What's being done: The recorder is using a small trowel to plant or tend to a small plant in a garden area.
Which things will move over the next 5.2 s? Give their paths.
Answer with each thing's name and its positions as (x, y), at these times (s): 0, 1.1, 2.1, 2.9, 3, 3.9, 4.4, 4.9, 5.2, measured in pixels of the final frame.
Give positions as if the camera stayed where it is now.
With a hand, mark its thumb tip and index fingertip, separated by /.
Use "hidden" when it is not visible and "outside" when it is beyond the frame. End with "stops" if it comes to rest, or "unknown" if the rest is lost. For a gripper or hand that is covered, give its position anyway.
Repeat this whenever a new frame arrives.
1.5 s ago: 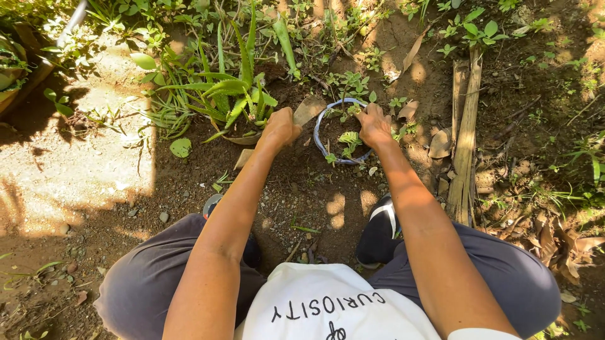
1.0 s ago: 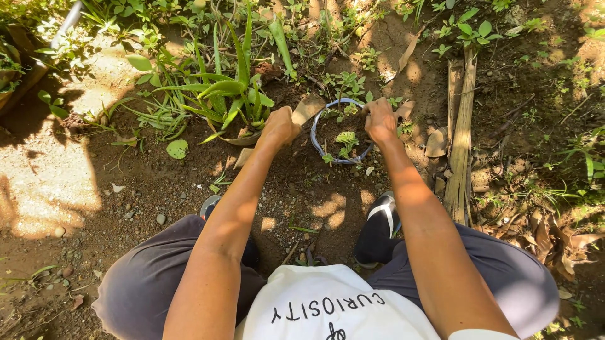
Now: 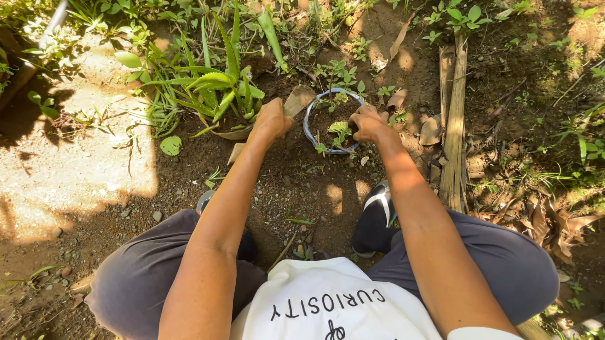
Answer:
machete-like digging blade with wooden handle: (287, 110) (286, 110) (277, 131) (283, 149) (282, 146) (275, 144) (276, 141) (271, 140) (269, 139)
left hand: (286, 120)/(279, 113) (283, 121)/(280, 114) (276, 142)/(271, 136) (280, 154)/(279, 146) (279, 151)/(277, 144) (274, 152)/(268, 143) (274, 151)/(268, 143) (272, 152)/(265, 141) (270, 150)/(263, 138)
right hand: (356, 138)/(348, 128) (357, 136)/(338, 111) (351, 153)/(344, 151) (340, 144)/(326, 138) (338, 143)/(325, 131) (335, 147)/(325, 139) (334, 141)/(323, 133) (351, 105)/(347, 100) (355, 109)/(350, 97)

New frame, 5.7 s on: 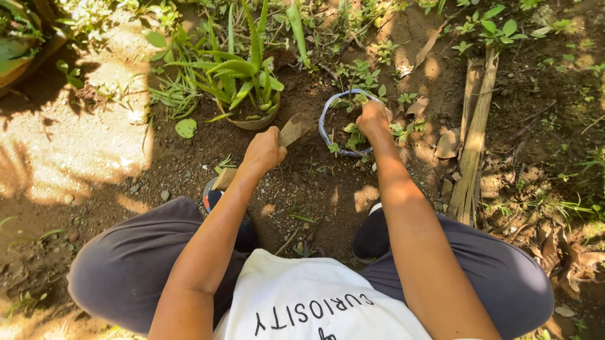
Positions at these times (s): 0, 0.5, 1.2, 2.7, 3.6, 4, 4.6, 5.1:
right hand: (366, 121)/(362, 103) (359, 131)/(349, 125) (350, 132)/(333, 125) (340, 145)/(338, 134) (336, 134)/(340, 132) (337, 146)/(335, 134) (329, 143)/(332, 136) (338, 134)/(339, 135)

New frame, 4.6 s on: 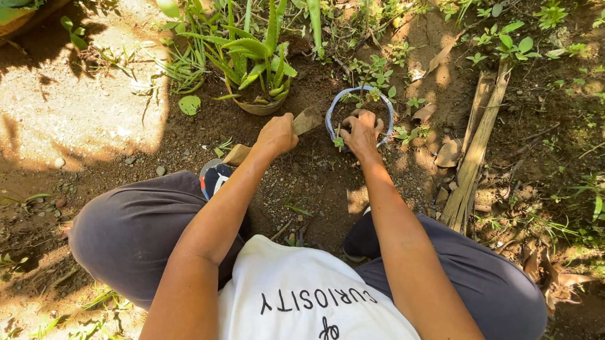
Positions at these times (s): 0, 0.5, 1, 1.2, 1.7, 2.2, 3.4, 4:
right hand: (339, 134)/(343, 127) (349, 125)/(350, 127) (350, 129)/(352, 130) (388, 102)/(387, 99) (354, 139)/(347, 129) (352, 131)/(356, 127) (389, 119)/(380, 100) (391, 125)/(382, 120)

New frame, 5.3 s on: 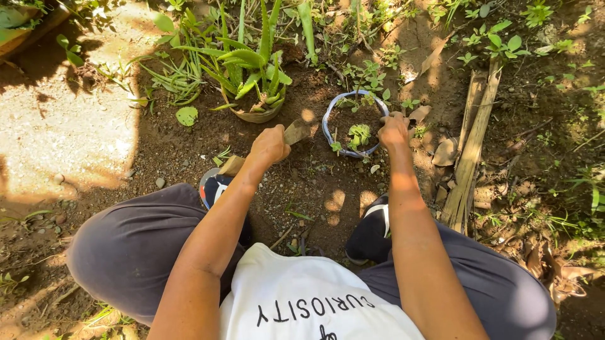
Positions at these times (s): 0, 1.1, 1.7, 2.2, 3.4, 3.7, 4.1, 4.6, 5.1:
right hand: (385, 133)/(380, 119) (371, 121)/(371, 107) (372, 130)/(363, 116) (359, 118)/(363, 118) (379, 97)/(390, 89) (397, 78)/(411, 72) (388, 89)/(384, 86) (383, 83)/(381, 79) (380, 82)/(374, 83)

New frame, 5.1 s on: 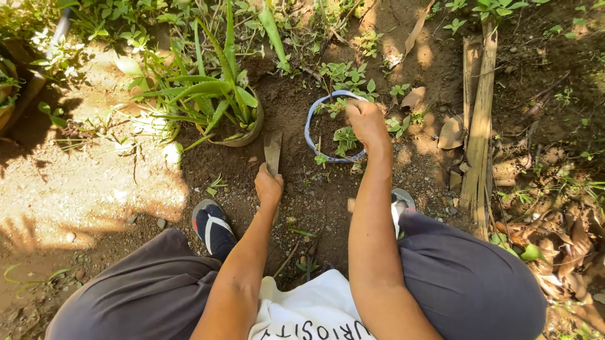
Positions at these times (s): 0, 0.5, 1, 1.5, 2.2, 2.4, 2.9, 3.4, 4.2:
machete-like digging blade with wooden handle: (272, 163) (273, 152) (273, 148) (274, 154) (275, 158) (280, 165) (284, 176) (291, 183) (303, 185)
left hand: (278, 176)/(264, 163) (278, 159)/(266, 144) (278, 154)/(266, 139) (279, 162)/(267, 150) (280, 166)/(269, 151) (282, 176)/(272, 158) (286, 192)/(279, 172) (293, 195)/(288, 176) (308, 195)/(302, 180)
right hand: (349, 106)/(346, 106) (354, 104)/(354, 98) (356, 110)/(355, 106) (348, 108)/(348, 102) (333, 142)/(338, 146) (331, 146)/(331, 143) (368, 139)/(365, 134) (356, 145)/(357, 133) (324, 158)/(342, 139)

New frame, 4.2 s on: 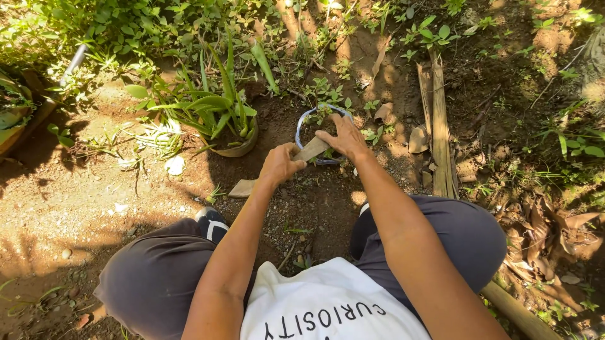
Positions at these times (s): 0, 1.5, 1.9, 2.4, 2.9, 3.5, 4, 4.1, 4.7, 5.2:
machete-like digging blade with wooden handle: (299, 158) (271, 150) (271, 151) (270, 150) (271, 150) (269, 149) (272, 151) (274, 154) stops
left hand: (303, 165)/(298, 155) (274, 161)/(265, 148) (274, 160)/(266, 146) (273, 161)/(265, 146) (274, 160)/(265, 146) (268, 159)/(263, 148) (267, 159)/(265, 152) (267, 160)/(266, 153) (269, 162)/(270, 154) (263, 162)/(264, 156)
right hand: (315, 135)/(328, 121) (335, 111)/(331, 105) (330, 115)/(331, 107) (329, 106)/(328, 101) (331, 110)/(327, 102) (328, 119)/(329, 113) (330, 116)/(331, 118) (328, 119)/(330, 122) (327, 129)/(331, 128) (320, 140)/(330, 133)

